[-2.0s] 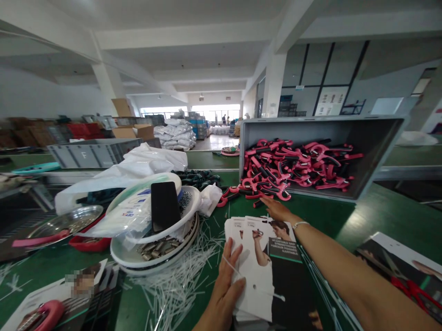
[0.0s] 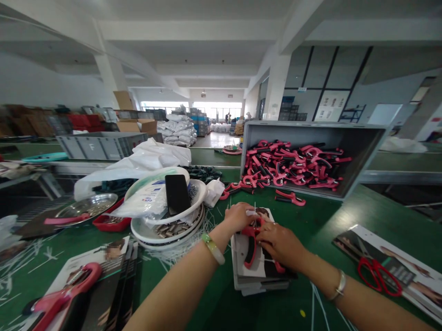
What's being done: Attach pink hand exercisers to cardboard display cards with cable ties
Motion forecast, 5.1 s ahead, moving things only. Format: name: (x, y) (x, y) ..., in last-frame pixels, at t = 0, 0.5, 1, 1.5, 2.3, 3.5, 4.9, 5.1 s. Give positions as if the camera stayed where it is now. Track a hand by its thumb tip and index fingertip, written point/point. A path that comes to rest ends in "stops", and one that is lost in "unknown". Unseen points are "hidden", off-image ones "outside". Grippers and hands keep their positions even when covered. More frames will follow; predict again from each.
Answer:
white cable tie: (267, 260) (267, 260) (267, 260) (267, 260) hidden hidden (252, 247) (253, 246)
right hand: (260, 240)/(256, 243) (259, 228)/(258, 232) (258, 229)/(258, 234) (258, 228)/(260, 236) (256, 228)/(251, 224) (272, 255)/(269, 258) (257, 248)/(255, 247) (255, 249)/(253, 250)

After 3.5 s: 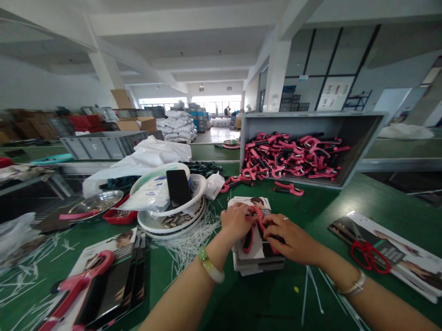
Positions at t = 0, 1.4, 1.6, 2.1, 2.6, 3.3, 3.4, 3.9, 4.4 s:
pink and black hand exerciser: (258, 225) (251, 223) (251, 223) (251, 223) (253, 221) (251, 221) (249, 218) (253, 224) (255, 223)
red-handled scissors: (365, 250) (365, 250) (365, 250) (365, 250) (365, 250) (365, 250) (365, 250) (358, 247) (313, 236)
white cable tie: hidden (248, 232) (249, 232) (253, 234) (255, 226) (252, 230) (250, 229) hidden hidden
left hand: (255, 216)/(252, 212) (241, 235)/(246, 233) (243, 235)/(248, 233) (251, 234)/(254, 235) (248, 240)/(249, 227) (244, 231)/(237, 229) (244, 228)/(238, 228) (245, 233)/(238, 235) (255, 227)/(253, 229)
right hand: (267, 239)/(264, 242) (252, 234)/(251, 233) (251, 234)/(250, 235) (255, 235)/(253, 236) (263, 223)/(261, 225) (252, 236)/(251, 242) (257, 236)/(255, 242) (343, 233)/(346, 236) (319, 243)/(310, 228)

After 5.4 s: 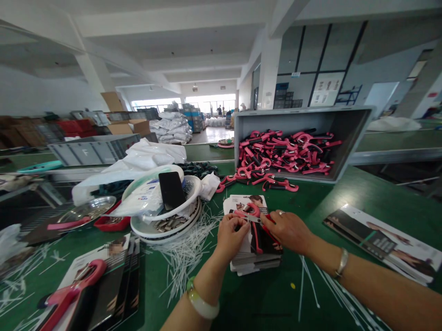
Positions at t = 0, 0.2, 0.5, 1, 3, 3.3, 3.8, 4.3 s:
printed cardboard display card: (253, 229) (253, 229) (253, 229) (251, 229) (72, 285) stops
pink and black hand exerciser: (251, 223) (251, 223) (251, 223) (246, 223) (65, 281) stops
red-handled scissors: (265, 220) (264, 221) (278, 234) (265, 226) (355, 238) stops
printed cardboard display card: hidden hidden hidden hidden (251, 227) (251, 226) (252, 233) (253, 236)
white cable tie: hidden hidden hidden hidden hidden (308, 249) (305, 236) (283, 236)
left hand: (247, 223)/(247, 228) (244, 221)/(244, 227) (226, 221)/(219, 215) (238, 232)/(234, 232) (187, 257)/(183, 247) (240, 233)/(228, 232) (245, 236)/(239, 230) (254, 255)/(241, 231)
right hand: (272, 223)/(261, 217) (271, 225)/(262, 219) (272, 248)/(271, 236) (265, 247)/(260, 235) (298, 239)/(298, 240) (304, 231)/(306, 239) (315, 209)/(311, 206) (310, 238)/(307, 231)

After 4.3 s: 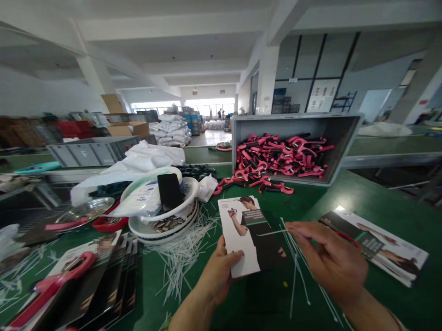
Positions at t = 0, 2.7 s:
printed cardboard display card: (248, 236) (209, 251)
white cable tie: (273, 233) (226, 236)
left hand: (247, 252)/(236, 230) (221, 254)/(224, 241)
right hand: (297, 234)/(294, 228) (238, 243)/(230, 243)

